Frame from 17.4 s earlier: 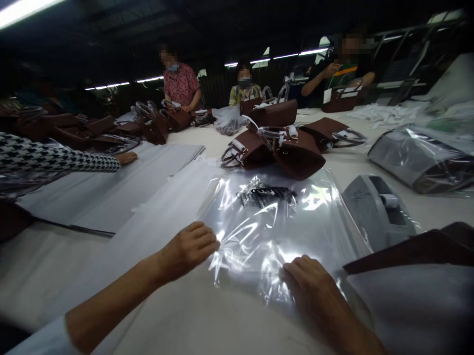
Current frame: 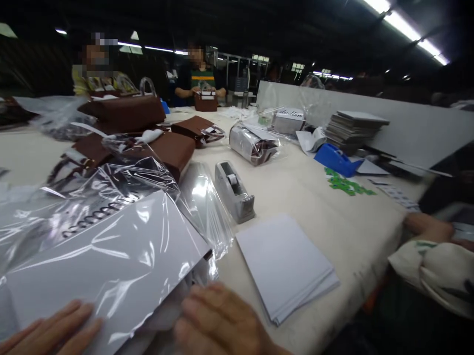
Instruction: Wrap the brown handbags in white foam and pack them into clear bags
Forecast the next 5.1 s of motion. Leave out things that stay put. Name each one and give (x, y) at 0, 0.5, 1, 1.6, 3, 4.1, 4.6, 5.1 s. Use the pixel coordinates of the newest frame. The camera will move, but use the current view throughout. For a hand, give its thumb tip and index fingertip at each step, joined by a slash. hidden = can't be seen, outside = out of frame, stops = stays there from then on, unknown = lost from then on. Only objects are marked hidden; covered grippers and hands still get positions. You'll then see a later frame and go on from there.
clear plastic bag with black logo: hidden hidden (84, 281) (79, 291) (79, 291) (79, 291) (79, 291) (90, 277)
brown handbag wrapped in white foam: hidden hidden (109, 319) (98, 332) (98, 332) (98, 332) (98, 332) (92, 300)
white cardboard sheet: hidden hidden (116, 278) (112, 284) (112, 284) (112, 284) (112, 284) (92, 252)
white cardboard sheet with gray back: (283, 261) (283, 261) (283, 261) (283, 261) (283, 261) (280, 252) (280, 307) outside
right hand: outside/(177, 329) (262, 309)/(268, 266) (265, 298)/(270, 267) (285, 296)/(272, 265) (297, 302)/(274, 273) (295, 292)/(286, 292) unknown

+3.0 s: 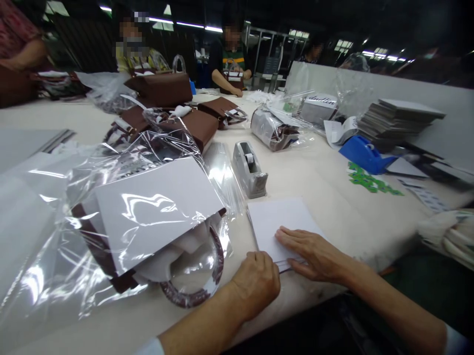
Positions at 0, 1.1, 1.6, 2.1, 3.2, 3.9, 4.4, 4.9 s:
clear plastic bag with black logo: (133, 217) (133, 217) (133, 217) (141, 207) (133, 200) (130, 204) (128, 199) (129, 204)
brown handbag wrapped in white foam: (148, 239) (148, 239) (148, 239) (146, 215) (133, 193) (109, 202) (131, 203) (120, 206)
white cardboard sheet: (157, 210) (157, 210) (157, 210) (147, 184) (129, 164) (103, 168) (115, 166) (105, 168)
white cardboard sheet with gray back: (286, 227) (284, 222) (276, 261) (266, 312) (168, 229) (169, 225) hidden hidden
left hand: (270, 273)/(270, 269) (273, 251)/(277, 251) (279, 286)/(275, 248) (160, 282)/(166, 278) (126, 227)/(134, 227) (97, 250)/(110, 235) (57, 226)/(82, 218) (111, 214)/(108, 213)
right hand: (292, 262)/(276, 237) (292, 250)/(284, 250) unknown

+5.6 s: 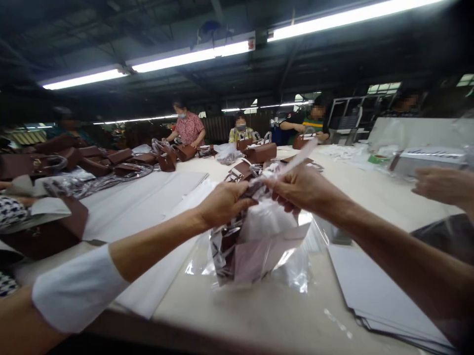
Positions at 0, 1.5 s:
clear plastic bag with black logo: (256, 237) (257, 256)
brown handbag wrapped in white foam: (250, 240) (255, 274)
white cardboard sheet with gray back: (263, 251) (249, 299)
left hand: (257, 205)/(251, 204) (248, 207)/(247, 214)
right hand: (263, 179)/(276, 202) (285, 223)/(287, 221)

